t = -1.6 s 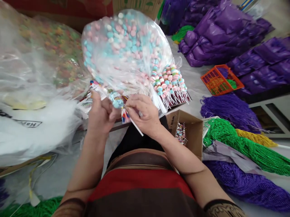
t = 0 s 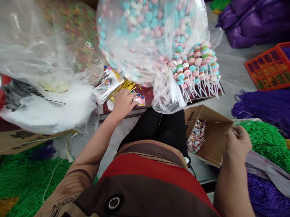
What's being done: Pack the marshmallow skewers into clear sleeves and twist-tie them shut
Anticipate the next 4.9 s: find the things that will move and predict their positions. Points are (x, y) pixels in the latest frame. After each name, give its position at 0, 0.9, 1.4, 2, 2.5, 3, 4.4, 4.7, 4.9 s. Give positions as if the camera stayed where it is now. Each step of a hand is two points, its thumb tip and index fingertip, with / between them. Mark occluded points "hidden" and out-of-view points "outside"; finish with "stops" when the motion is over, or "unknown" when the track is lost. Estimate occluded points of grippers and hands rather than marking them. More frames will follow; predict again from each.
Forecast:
clear printed sleeve: (137, 100) (144, 95) (148, 100) (151, 102) (152, 97) hidden (142, 98) (144, 99) (146, 100)
left hand: (137, 100)/(135, 97) (143, 95)/(143, 93) (143, 96)/(137, 104) (149, 99)/(147, 104) (146, 93)/(146, 96) unknown

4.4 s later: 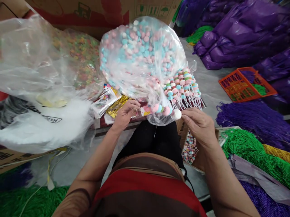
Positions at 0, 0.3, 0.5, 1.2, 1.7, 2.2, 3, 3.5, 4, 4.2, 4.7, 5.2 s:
clear printed sleeve: (140, 112) (141, 113) (143, 114) (147, 117) (152, 120) (165, 106) (144, 96) (143, 91) (154, 93) (154, 99) (147, 104) (147, 110)
marshmallow skewer with white end: (165, 111) (165, 112) (164, 113) (162, 118) (159, 120) (166, 109) (153, 108) (150, 105) (155, 95) (154, 99) (147, 104) (147, 110)
left hand: (137, 109)/(138, 111) (139, 110)/(139, 112) (140, 112)/(142, 113) (147, 114)/(147, 115) (152, 124)/(153, 119) (166, 122)/(169, 113) (153, 83)/(158, 92) (157, 84)/(153, 101) unknown
right hand: (180, 115)/(176, 115) (180, 115)/(177, 114) (180, 116)/(177, 114) (177, 120)/(178, 120) (173, 121)/(174, 122) (174, 115)/(171, 120) (163, 122)/(159, 121) (159, 126)/(158, 125) (160, 121)/(158, 129) (157, 121)/(152, 125) (155, 119)/(150, 117) (156, 122)/(154, 123)

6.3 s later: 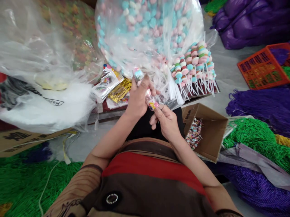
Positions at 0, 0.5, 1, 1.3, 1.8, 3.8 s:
clear printed sleeve: (145, 88) (149, 83) (145, 78) (149, 90) (155, 90) (127, 77)
marshmallow skewer with white end: (145, 88) (149, 83) (145, 79) (149, 90) (155, 90) (127, 77)
left hand: (147, 73)/(145, 73) (163, 94)/(162, 103) (156, 85)/(151, 96) (153, 107)/(158, 114) (152, 102)/(151, 108) (127, 87)/(127, 97)
right hand: (155, 106)/(153, 111) (158, 106)/(155, 110) (150, 107)/(148, 112) (166, 94)/(161, 87) (148, 90)/(150, 88) (130, 92)/(130, 93)

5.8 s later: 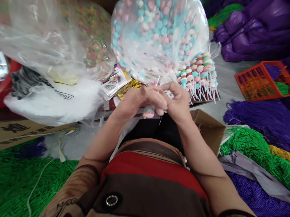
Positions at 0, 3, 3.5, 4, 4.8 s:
clear printed sleeve: (132, 99) (132, 99) (132, 99) (138, 98) (153, 95)
right hand: (157, 89)/(156, 93) (147, 94)/(145, 95) (144, 95)/(143, 93) (146, 91)/(143, 93) (156, 90)/(158, 91)

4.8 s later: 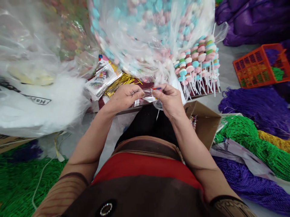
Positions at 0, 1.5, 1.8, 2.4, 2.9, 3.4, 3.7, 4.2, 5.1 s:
clear printed sleeve: (147, 95) (164, 94) (159, 87) (151, 79) (155, 88) (161, 96) (162, 97) (164, 107) (191, 32)
marshmallow skewer with pink ends: hidden hidden hidden (224, 40) (192, 91) (189, 98) (185, 98) (177, 108) (192, 85)
left hand: (146, 93)/(141, 99) (161, 96)/(157, 97) (154, 85)/(152, 91) (151, 80)/(147, 81) (151, 87)/(151, 89) (156, 94)/(156, 96) (158, 95)/(156, 98) (163, 109)/(163, 107) unknown
right hand: (151, 89)/(153, 88) (172, 81)/(173, 97) (208, 58)/(201, 64) (218, 65)/(211, 69) (213, 102)/(206, 102) (218, 103)/(213, 104) (210, 105)/(205, 106) (201, 110)/(195, 110) (190, 102)/(180, 106)

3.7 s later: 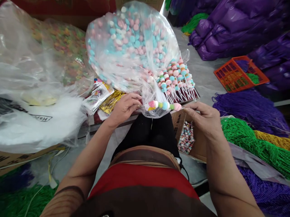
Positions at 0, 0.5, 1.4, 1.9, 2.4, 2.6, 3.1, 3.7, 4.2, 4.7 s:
clear printed sleeve: (144, 106) (148, 115) (135, 70) (127, 71) (142, 62) (130, 63) (136, 61) (125, 78) (124, 75) (133, 62)
marshmallow skewer with pink ends: (165, 105) (160, 114) (157, 95) (147, 97) (152, 95) (148, 96) (151, 99) (146, 102) (142, 97) (144, 100)
left hand: (141, 105)/(141, 107) (147, 116)/(149, 115) (129, 94)/(137, 76) (153, 67)/(149, 75) (150, 95)/(156, 75) (150, 71)/(150, 72) (129, 87)/(143, 70) (140, 74)/(145, 84) (153, 80)/(148, 81) (143, 72)/(144, 60)
right hand: (183, 109)/(181, 110) (177, 113)/(175, 115) (165, 108)/(161, 112) (157, 111)/(153, 113) (159, 110)/(155, 112) (155, 114)/(153, 109) (158, 115)/(153, 114) (159, 113)/(154, 118) (154, 116)/(152, 117) (155, 116)/(152, 117)

